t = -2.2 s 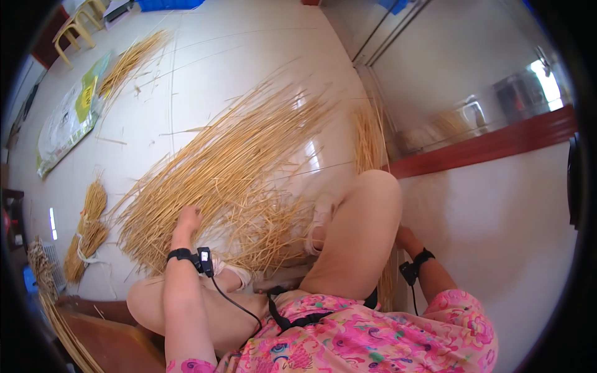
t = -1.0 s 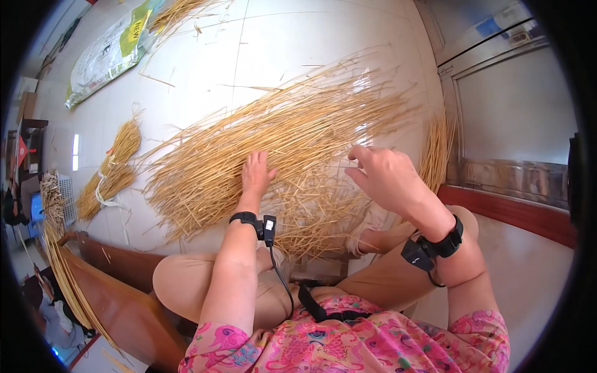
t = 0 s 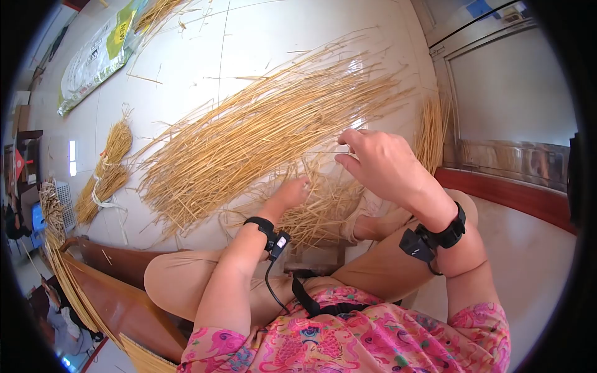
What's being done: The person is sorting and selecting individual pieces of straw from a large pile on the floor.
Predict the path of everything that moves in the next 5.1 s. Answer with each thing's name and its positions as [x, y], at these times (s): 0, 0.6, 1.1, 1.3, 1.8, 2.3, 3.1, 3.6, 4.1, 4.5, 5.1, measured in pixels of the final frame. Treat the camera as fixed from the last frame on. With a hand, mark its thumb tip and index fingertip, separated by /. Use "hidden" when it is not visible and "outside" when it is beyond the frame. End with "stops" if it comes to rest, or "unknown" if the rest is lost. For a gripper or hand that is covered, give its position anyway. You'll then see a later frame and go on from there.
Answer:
long straw stalk: hidden hidden hidden hidden hidden hidden [417, 70] [445, 64] [437, 68] [417, 72] [436, 76]
left hand: [305, 193]/[306, 185] [304, 205]/[303, 205] [272, 179]/[273, 178] [269, 178]/[269, 175] [274, 182]/[275, 179] [273, 178]/[271, 175] [292, 161]/[292, 151] [303, 198]/[305, 183] [280, 157]/[284, 154] [289, 174]/[288, 165] [284, 159]/[288, 158]
right hand: [346, 158]/[353, 144] [349, 153]/[360, 143] [352, 150]/[365, 141] [353, 146]/[366, 137] [360, 147]/[372, 140] [363, 143]/[376, 138] [344, 134]/[338, 134] [454, 54]/[437, 64] [448, 57]/[432, 67] [417, 67]/[401, 84] [448, 60]/[433, 71]

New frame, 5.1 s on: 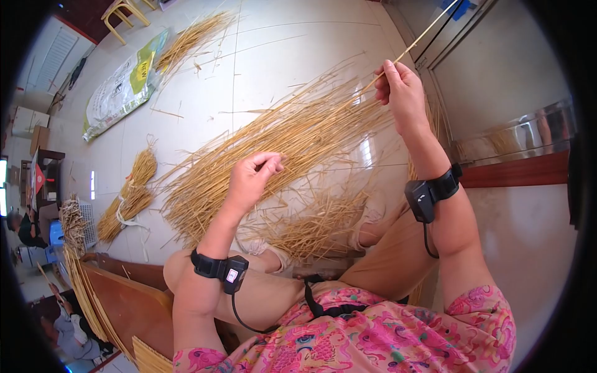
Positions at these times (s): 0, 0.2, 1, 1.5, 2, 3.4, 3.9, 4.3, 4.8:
long straw stalk: [378, 76] [380, 78] [356, 99] [337, 111] [336, 116] [345, 96] [358, 94] [383, 94] [351, 100]
left hand: [276, 159]/[280, 160] [247, 146]/[253, 148] [279, 152]/[281, 145] [285, 151]/[285, 141] [269, 142]/[273, 143] [267, 146]/[267, 148] [237, 154]/[234, 156] [287, 174]/[289, 169] [288, 160]/[292, 164]
right hand: [387, 61]/[378, 74] [394, 62]/[384, 73] [311, 126]/[306, 123] [316, 123]/[304, 128] [311, 128]/[299, 135] [345, 94]/[335, 102] [390, 64]/[379, 75] [418, 51]/[407, 64] [319, 115]/[322, 123]

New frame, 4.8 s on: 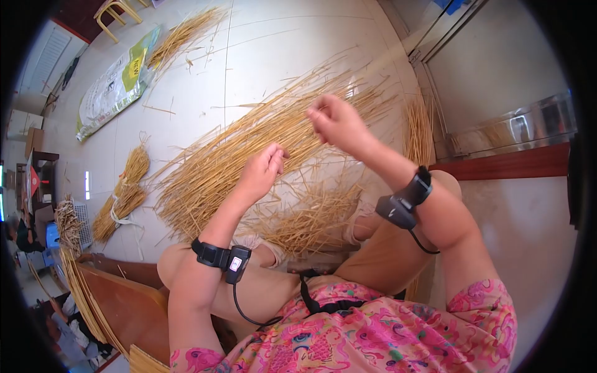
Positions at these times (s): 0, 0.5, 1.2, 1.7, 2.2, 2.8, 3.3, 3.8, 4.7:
long straw stalk: [343, 90] [330, 85] [487, 117] hidden hidden hidden hidden hidden hidden
long straw stalk with curved tip: hidden hidden hidden hidden hidden hidden [288, 117] [342, 77] [351, 70]
heap of short straw scraps: [308, 226] [308, 226] [312, 223] [324, 223] [309, 225] stops
left hand: [279, 152]/[284, 157] [276, 155]/[275, 151] [287, 208]/[279, 200] [311, 232]/[313, 223] [271, 195]/[270, 192] [246, 184]/[242, 180] [229, 161]/[229, 160] [272, 170]/[276, 165] [278, 149]/[281, 148]
right hand: [310, 106]/[314, 114] [331, 75]/[325, 85] [482, 122]/[483, 127] [439, 229]/[439, 222] [381, 91]/[374, 95] [322, 103]/[325, 107] [332, 91]/[335, 96] [308, 112]/[309, 123] [321, 90]/[320, 99]

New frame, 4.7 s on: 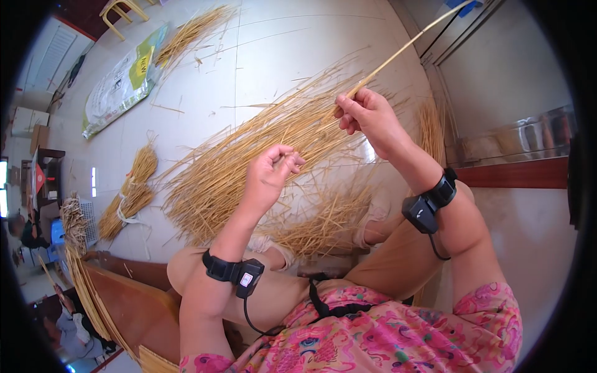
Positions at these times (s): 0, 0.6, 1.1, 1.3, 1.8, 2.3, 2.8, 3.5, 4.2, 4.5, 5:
long straw stalk with curved tip: [371, 76] [367, 94] [376, 87] [376, 86] [376, 93] [378, 98] [384, 91] [375, 85] [384, 86] [367, 91] [373, 107]
left hand: [295, 155]/[297, 154] [270, 149]/[271, 150] [301, 168]/[293, 153] [295, 156]/[294, 149] [288, 150]/[284, 135] [283, 144]/[284, 142] [282, 174]/[281, 163] [271, 152]/[272, 145] [292, 155]/[293, 149] [281, 153]/[280, 149] [295, 153]/[295, 147]
right hand: [340, 96]/[339, 105] [371, 83]/[367, 93] [336, 110]/[334, 114] [319, 126]/[319, 127] [338, 108]/[330, 115] [329, 116]/[324, 126] [341, 104]/[335, 111] [352, 94]/[345, 105] [312, 135]/[305, 139] [348, 100]/[336, 108] [313, 137]/[302, 142]

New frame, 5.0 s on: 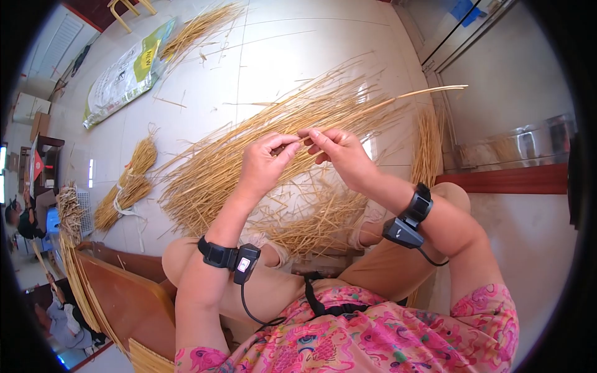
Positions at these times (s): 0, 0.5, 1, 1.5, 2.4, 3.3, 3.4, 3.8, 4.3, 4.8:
long straw stalk with curved tip: [373, 106] [359, 112] [370, 102] [360, 96] [348, 95] [348, 93] [348, 94] [347, 113] [342, 112] [369, 70]
left hand: [296, 147]/[296, 142] [277, 132]/[278, 136] [302, 170]/[301, 154] [275, 147]/[275, 144] [273, 142]/[273, 140] [275, 140]/[269, 149] [278, 141]/[270, 150] [283, 142]/[277, 150] [290, 147]/[289, 144] [260, 143]/[263, 135]
right hand: [314, 132]/[303, 137] [323, 124]/[312, 131] [334, 113]/[325, 116] [353, 94]/[341, 98] [362, 86]/[361, 76] [369, 80]/[359, 84] [371, 80]/[361, 86] [340, 106]/[336, 112] [316, 125]/[310, 130] [391, 68]/[381, 67]

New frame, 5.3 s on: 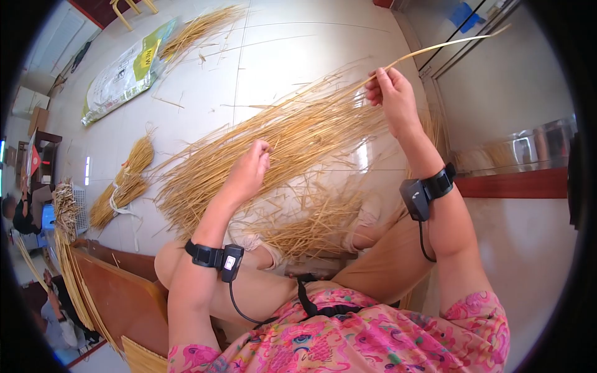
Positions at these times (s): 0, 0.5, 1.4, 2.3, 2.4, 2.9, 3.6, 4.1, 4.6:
long straw stalk with curved tip: [373, 77] [346, 90] [374, 82] [432, 239] hidden hidden hidden hidden hidden
left hand: [269, 155]/[270, 148] [288, 164]/[295, 162] [276, 172]/[274, 161] [273, 190]/[271, 176] [272, 191]/[270, 179] [266, 203]/[264, 198] [240, 176]/[238, 172] [244, 175]/[243, 172] [241, 152]/[242, 150]
right hand: [377, 71]/[368, 77] [327, 105]/[326, 114] [394, 60]/[392, 71] [427, 263]/[429, 259] [423, 277]/[425, 272] [466, 145]/[460, 149] [325, 138]/[330, 136] [325, 138]/[331, 133] [315, 148]/[319, 144]

